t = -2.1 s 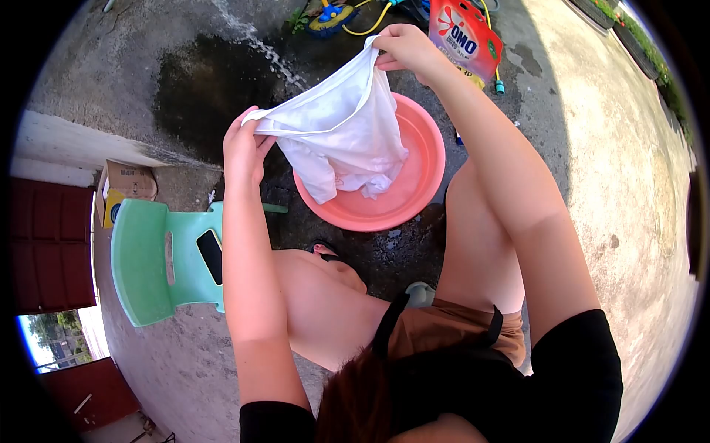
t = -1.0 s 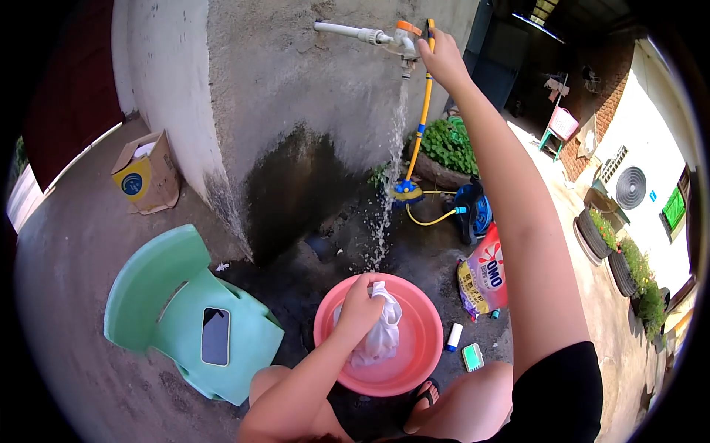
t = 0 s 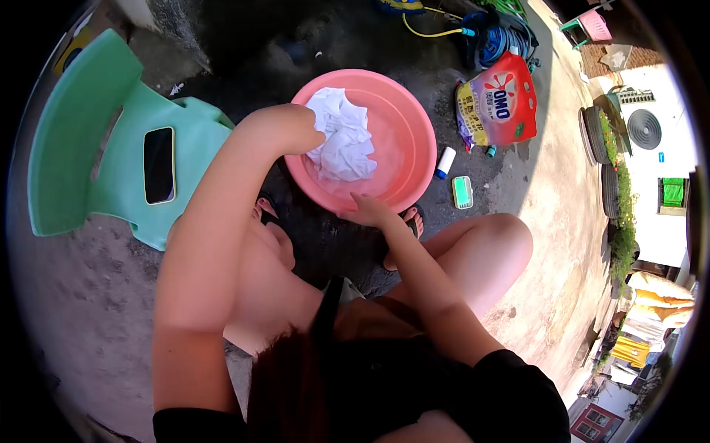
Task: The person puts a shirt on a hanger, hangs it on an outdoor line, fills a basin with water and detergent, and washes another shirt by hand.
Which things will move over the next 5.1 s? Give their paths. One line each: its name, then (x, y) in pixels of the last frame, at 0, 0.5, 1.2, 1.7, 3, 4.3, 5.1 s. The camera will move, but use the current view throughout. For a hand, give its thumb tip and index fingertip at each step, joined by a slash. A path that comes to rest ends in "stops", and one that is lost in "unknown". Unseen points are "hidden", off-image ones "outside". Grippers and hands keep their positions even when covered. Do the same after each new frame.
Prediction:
white T-shirt: (339, 135) (333, 190) stops
pink plastic basin: (362, 143) (356, 152) (342, 201) (341, 192) (349, 176) stops
left hand: (315, 139)/(303, 136) (328, 170)/(319, 155) (334, 186)/(323, 168) (295, 197)/(283, 177) (148, 186)/(138, 183) (153, 196)/(137, 181) (140, 196)/(134, 182)
right hand: (351, 208)/(358, 192) (349, 228)/(347, 224) (335, 288)/(331, 283) (325, 274)/(322, 268) (327, 256)/(327, 241) (327, 254)/(326, 239) (334, 223)/(338, 212)

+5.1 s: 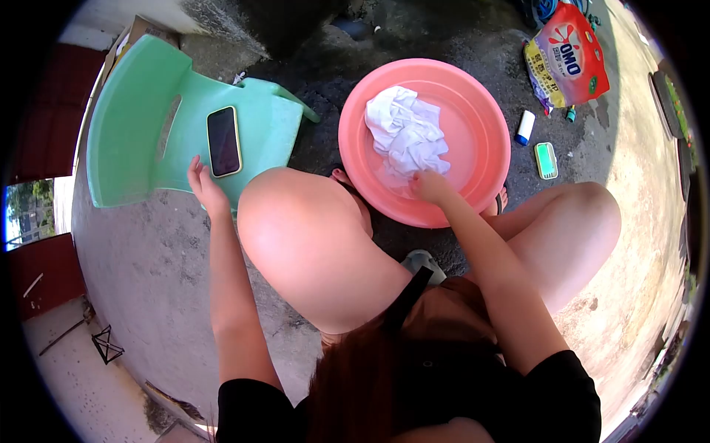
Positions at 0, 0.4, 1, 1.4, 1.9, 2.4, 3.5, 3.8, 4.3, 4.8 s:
white T-shirt: (406, 134) (412, 136) (437, 146) (482, 95) (482, 113) (443, 156) (419, 161) (420, 157) (428, 156) (454, 183)
left hand: (203, 167)/(197, 156) (229, 140)/(233, 105) (387, 143)/(391, 141) (395, 137)/(413, 144) (406, 129)/(430, 119) (401, 147)/(404, 145) (402, 163)/(390, 158) (404, 165)/(395, 162) (407, 143)/(422, 151) (492, 170)/(496, 148)
right hand: (410, 190)/(415, 179) (416, 196)/(422, 178) (474, 118)/(473, 123) (557, 80)/(579, 98) (561, 101)/(549, 84) (516, 125)/(503, 124) (433, 187)/(433, 180) (433, 191)/(437, 185) (451, 137)/(444, 136) (486, 153)/(475, 155)

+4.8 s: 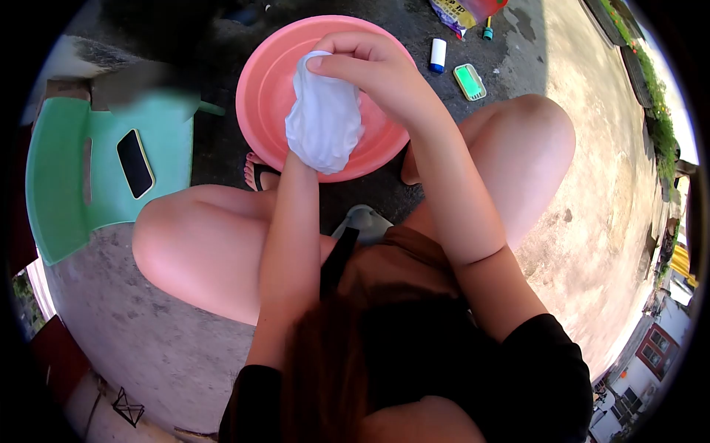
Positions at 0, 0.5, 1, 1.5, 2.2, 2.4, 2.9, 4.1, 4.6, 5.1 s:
white T-shirt: (324, 116) (343, 109) (334, 92) (301, 88) (317, 96) (339, 94) (331, 86) (364, 83) (366, 70) (329, 69)
left hand: (361, 87)/(357, 63) (307, 97)/(326, 85) (291, 103)/(313, 93) (282, 83)/(325, 72) (296, 88)/(294, 77) (314, 83)/(313, 70) (292, 88)/(295, 83) (301, 91)/(288, 85) (333, 94)/(323, 98) (217, 83)/(223, 87)
right hand: (318, 65)/(313, 73) (354, 69)/(341, 72) (360, 51)/(348, 52) (304, 72)/(304, 70) (335, 73)/(319, 72) (331, 103)/(321, 76) (367, 58)/(362, 61) (399, 33)/(403, 18) (416, 14)/(399, 1) (478, 14)/(467, 4)

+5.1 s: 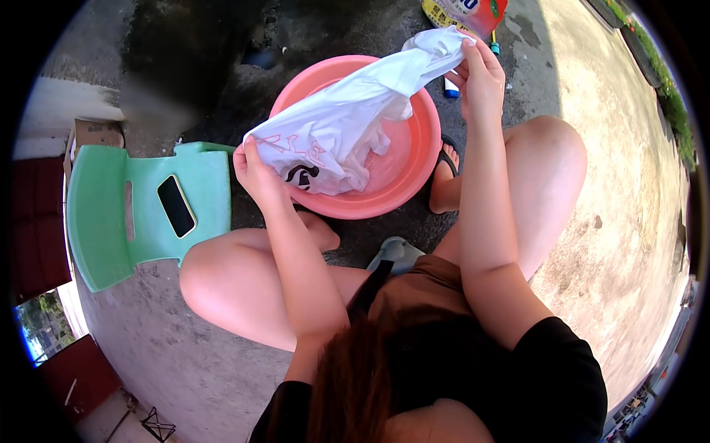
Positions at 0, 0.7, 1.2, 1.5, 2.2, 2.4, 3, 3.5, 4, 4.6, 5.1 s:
white T-shirt: (344, 122) (341, 168) (321, 146) (343, 132) (357, 161) (348, 159) (329, 161) (330, 161) (316, 111) (341, 119) (355, 150)
left hand: (246, 139)/(252, 141) (339, 134)/(329, 121) (267, 132)/(287, 119) (276, 137)/(266, 137) (340, 139)/(336, 128) (321, 141)/(323, 135) (291, 137)/(294, 135) (292, 140)/(286, 133) (229, 111)/(234, 104) (297, 104)/(296, 96) (375, 207)/(369, 204)
right hand: (470, 44)/(459, 36) (324, 138)/(316, 125) (363, 134)/(358, 122) (400, 86)/(403, 83) (342, 131)/(346, 129) (352, 141)/(341, 131) (360, 145)/(363, 130) (363, 149)/(366, 148) (382, 16)/(372, 22) (376, 68)/(381, 71) (393, 213)/(388, 193)

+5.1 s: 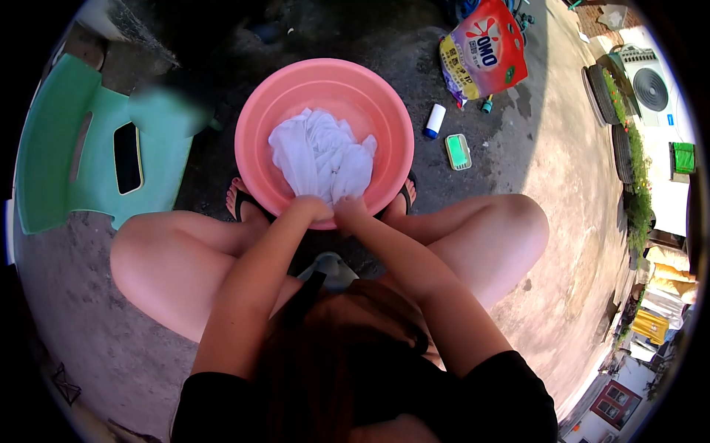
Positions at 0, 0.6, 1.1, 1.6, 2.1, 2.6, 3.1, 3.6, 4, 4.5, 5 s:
white T-shirt: (323, 157) (324, 139) (315, 102) (318, 95) (318, 138) (321, 144) (334, 81) (363, 3) (334, 123) (324, 146) (324, 146)
pink plastic basin: (324, 143) (324, 125) (324, 108) (324, 104) (324, 133) stops
left hand: (325, 220)/(319, 216) (326, 208)/(320, 192) (333, 134)/(317, 121) (330, 115)/(310, 105) (312, 219)/(310, 200) (314, 219)/(310, 199) (252, 32)/(262, 38) unknown
right hand: (340, 231)/(340, 210) (353, 196)/(351, 189) (356, 124)/(352, 121) (345, 109)/(346, 105) (339, 208)/(334, 198) (337, 216)/(332, 199) (448, 26)/(444, 23) unknown

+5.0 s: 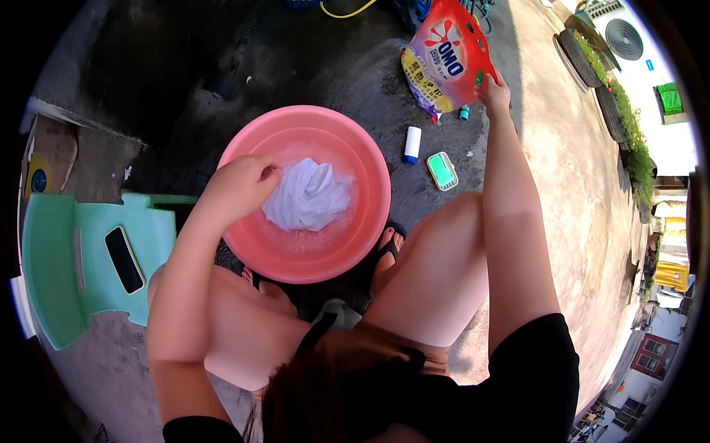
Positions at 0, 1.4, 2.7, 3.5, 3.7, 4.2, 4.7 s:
red OMO detergent pouch: (448, 60) (404, 141) (353, 146) (344, 152) (346, 152) (342, 151) (335, 142)
left hand: (276, 175)/(274, 169) (215, 202)/(218, 187) (232, 201)/(226, 161) (233, 223)/(225, 174) (232, 221)/(225, 173) (235, 218)/(230, 171) (230, 221)/(226, 173)
right hand: (486, 73)/(491, 70) (468, 87)/(467, 83) (261, 155)/(275, 151) (249, 176)/(262, 174) (252, 178)/(259, 174) (246, 174)/(260, 167) (240, 164)/(253, 158)

